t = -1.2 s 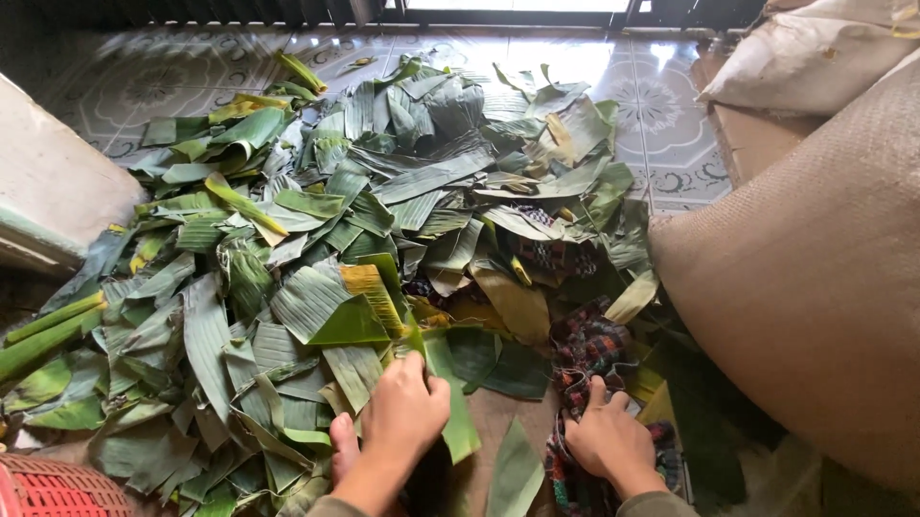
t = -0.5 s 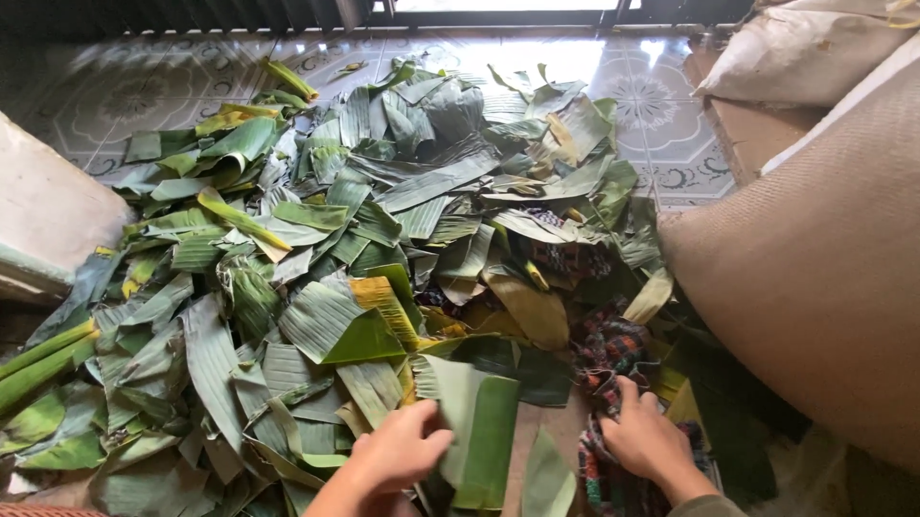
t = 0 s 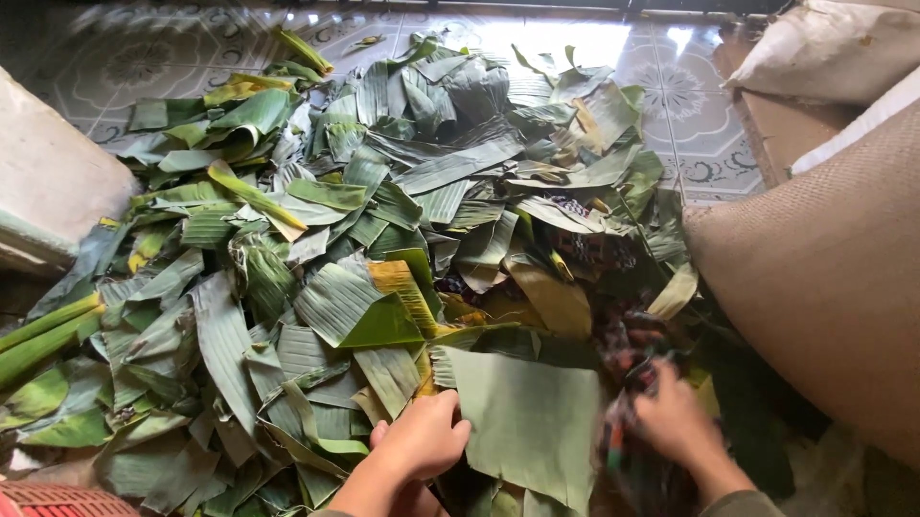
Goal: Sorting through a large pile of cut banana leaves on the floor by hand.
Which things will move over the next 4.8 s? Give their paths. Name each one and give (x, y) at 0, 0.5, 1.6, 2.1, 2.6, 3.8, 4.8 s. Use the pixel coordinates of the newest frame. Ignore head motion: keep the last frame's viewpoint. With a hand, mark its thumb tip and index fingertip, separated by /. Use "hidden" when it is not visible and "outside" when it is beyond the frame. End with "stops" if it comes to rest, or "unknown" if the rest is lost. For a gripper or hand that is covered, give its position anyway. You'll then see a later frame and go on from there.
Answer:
dark red plaid cloth: (632, 381) (527, 346) (666, 363) (561, 370) (629, 422) (648, 393) (641, 382)
square green banana leaf piece: (525, 424) (486, 423) (559, 429) (523, 433) (541, 402) hidden hidden
folded ribbed banana leaf piece: (352, 309) (352, 309) (352, 309) (352, 309) (352, 309) (352, 309) (549, 415)
left hand: (460, 427)/(449, 429) (444, 431)/(440, 440) (491, 459)/(499, 449) (475, 460)/(473, 411) (511, 442)/(505, 403) (365, 379)/(355, 352) (507, 411)/(503, 390)
right hand: (646, 399)/(658, 360) (526, 363)/(529, 348) (674, 383)/(685, 341) (557, 403)/(554, 389) (629, 466)/(634, 426) (613, 446)/(638, 392) (604, 434)/(633, 381)

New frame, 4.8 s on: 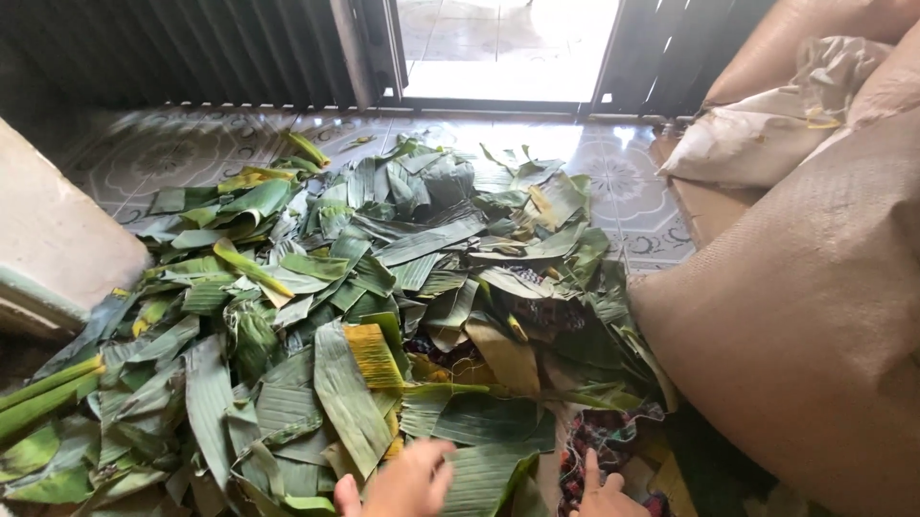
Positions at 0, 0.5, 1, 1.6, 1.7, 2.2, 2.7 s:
dark red plaid cloth: (604, 452) (604, 451) (595, 397) (508, 437) (583, 446) (557, 422) (583, 470)
folded ribbed banana leaf piece: (489, 480) (471, 417) (488, 459) (479, 496) (494, 448) (491, 489) (507, 484)
left hand: (449, 475)/(448, 454) (449, 452)/(441, 443) (463, 512)/(456, 498) (455, 513)/(441, 502) (439, 479)/(433, 472) outside (359, 498)/(374, 502)
right hand: (569, 509)/(597, 451) (573, 512)/(600, 451) (580, 438)/(594, 425) (537, 502)/(526, 484) (591, 478)/(578, 452) (558, 469)/(538, 455) outside/(573, 479)

